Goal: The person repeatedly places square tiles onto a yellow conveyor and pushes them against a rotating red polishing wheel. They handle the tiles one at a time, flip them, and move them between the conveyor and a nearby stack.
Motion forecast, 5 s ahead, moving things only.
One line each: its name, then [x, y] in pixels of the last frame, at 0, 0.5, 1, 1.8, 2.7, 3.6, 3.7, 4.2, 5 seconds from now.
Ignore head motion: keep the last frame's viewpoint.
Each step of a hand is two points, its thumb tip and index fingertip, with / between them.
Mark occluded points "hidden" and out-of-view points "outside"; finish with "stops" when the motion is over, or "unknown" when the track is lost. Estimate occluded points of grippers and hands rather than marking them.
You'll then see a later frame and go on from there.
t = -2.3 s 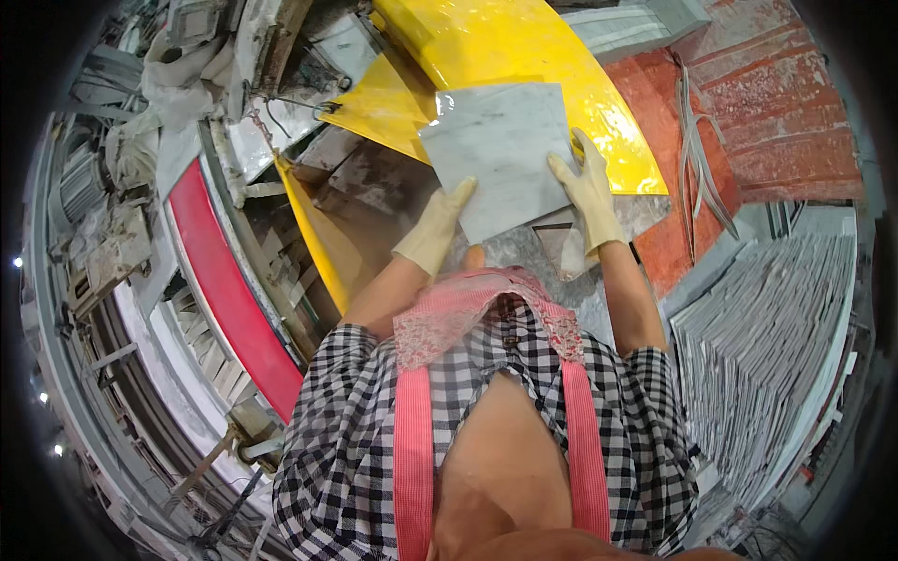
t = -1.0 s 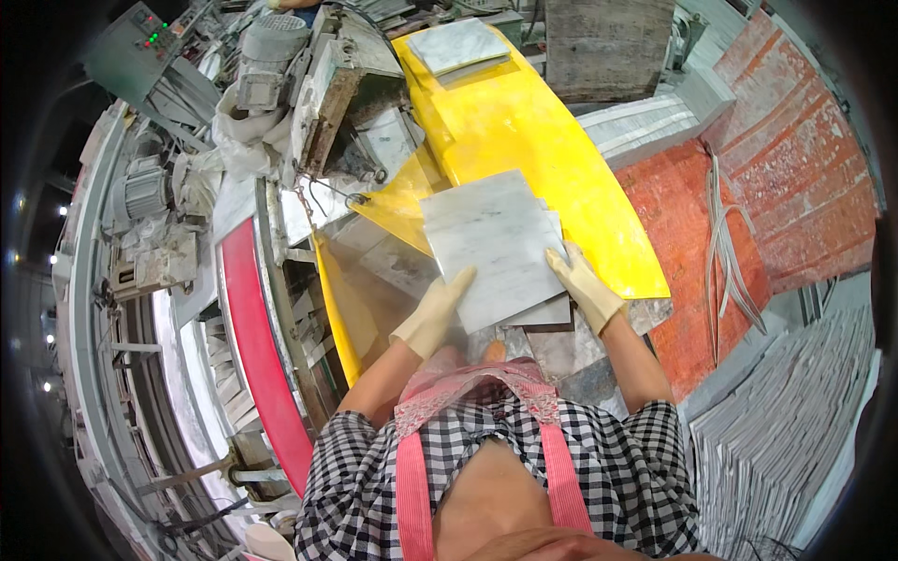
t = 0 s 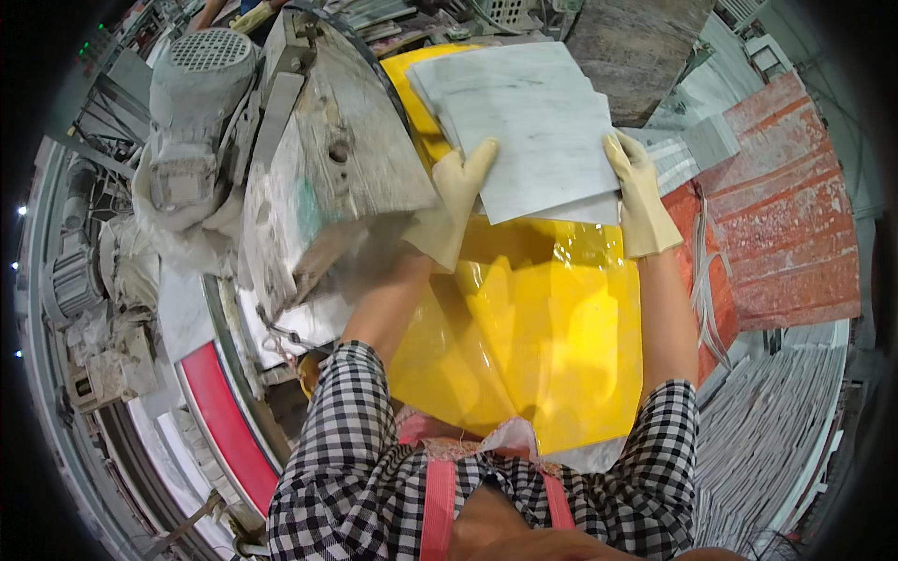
bunch of square gray marble tiles: [522, 132] [488, 100] [484, 105] [477, 103] [484, 96] [458, 63] stops
left hand: [495, 141]/[484, 158] [455, 99]/[434, 136] [460, 145]/[453, 150] [459, 109]/[415, 108] [459, 119]/[431, 104] [464, 257]/[469, 239] [427, 304]/[432, 299] [297, 460]/[315, 471] outside
right hand: [603, 140]/[599, 133] [547, 74]/[547, 77] [547, 82]/[549, 84] [555, 103]/[557, 89] [552, 102]/[555, 101] [556, 303]/[540, 303] [556, 344]/[542, 345] [396, 419]/[406, 436] [423, 551]/[419, 542]

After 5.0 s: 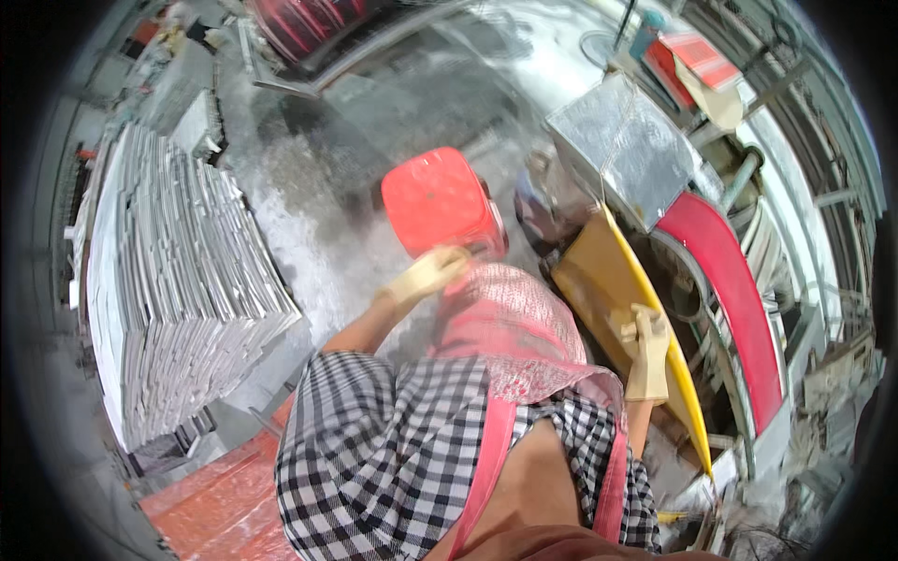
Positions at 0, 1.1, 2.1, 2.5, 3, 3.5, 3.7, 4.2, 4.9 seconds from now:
beige cap: [716, 102] [716, 102] [716, 102] [716, 102] [716, 102] [716, 102] [716, 102] [716, 102] [700, 157]
left hand: [461, 268]/[463, 262] [384, 291]/[383, 303] [406, 174]/[405, 167] [568, 141]/[571, 140] [491, 165]/[491, 167] [477, 171]/[480, 173] [515, 156]/[519, 157] [620, 138]/[626, 142] [606, 140]/[612, 147]
right hand: [643, 307]/[637, 305] [671, 361]/[651, 375] [644, 402]/[630, 394] [668, 379]/[647, 375] [675, 353]/[655, 352] [680, 311]/[658, 311] [701, 316]/[678, 315] [706, 227]/[698, 225] [699, 215]/[705, 217]

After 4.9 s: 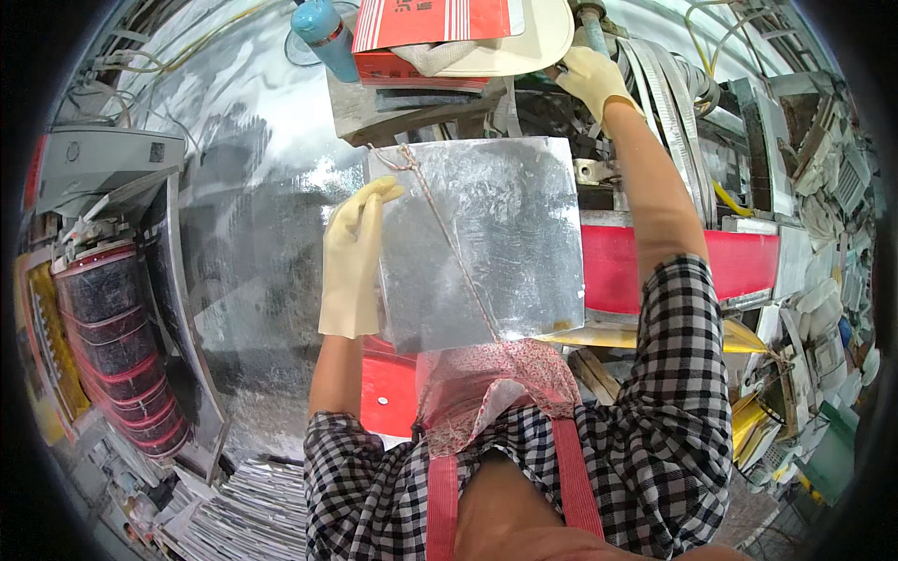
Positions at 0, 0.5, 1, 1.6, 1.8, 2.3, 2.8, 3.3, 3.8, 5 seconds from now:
beige cap: [508, 48] [461, 26] [471, 3] outside outside outside outside outside outside outside
red cardboard box with hinged lid: [427, 35] [441, 54] [486, 64] [489, 63] [491, 64] [493, 64] [492, 65] [497, 72] stops
left hand: [372, 198]/[387, 182] [476, 143]/[484, 132] [467, 10]/[481, 4] [443, 10]/[444, 7] [439, 19]/[442, 8] [445, 36]/[437, 31] [458, 55]/[442, 36] [445, 58]/[437, 44] [467, 13]/outside [464, 16]/[445, 3]
right hand: [553, 69]/[560, 58] outside outside outside outside outside outside outside outside outside

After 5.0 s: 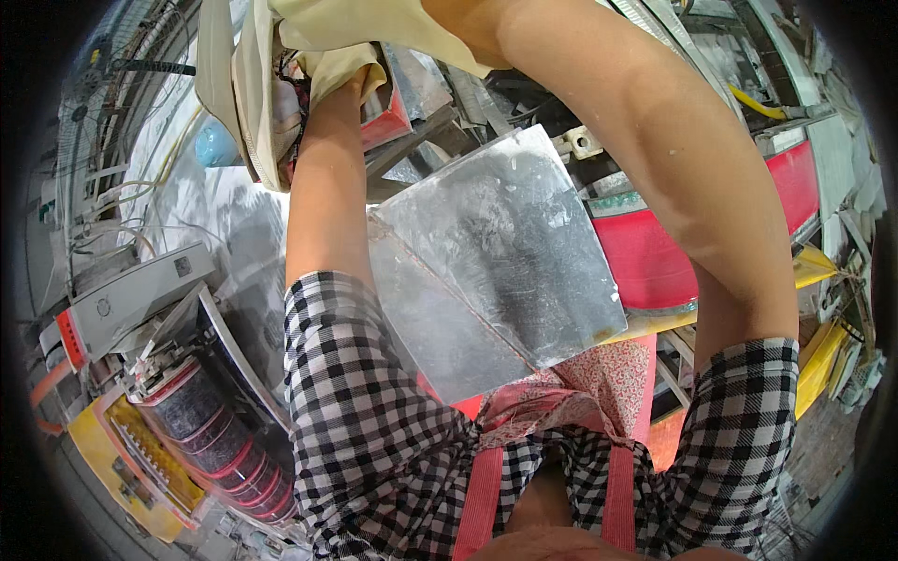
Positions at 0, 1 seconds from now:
beige cap: [239, 90] [198, 89]
red cardboard box with hinged lid: [379, 112] [315, 124]
left hand: [360, 26]/[336, 22] [428, 174]/[423, 143]
right hand: [336, 3]/outside [283, 26]/[290, 20]

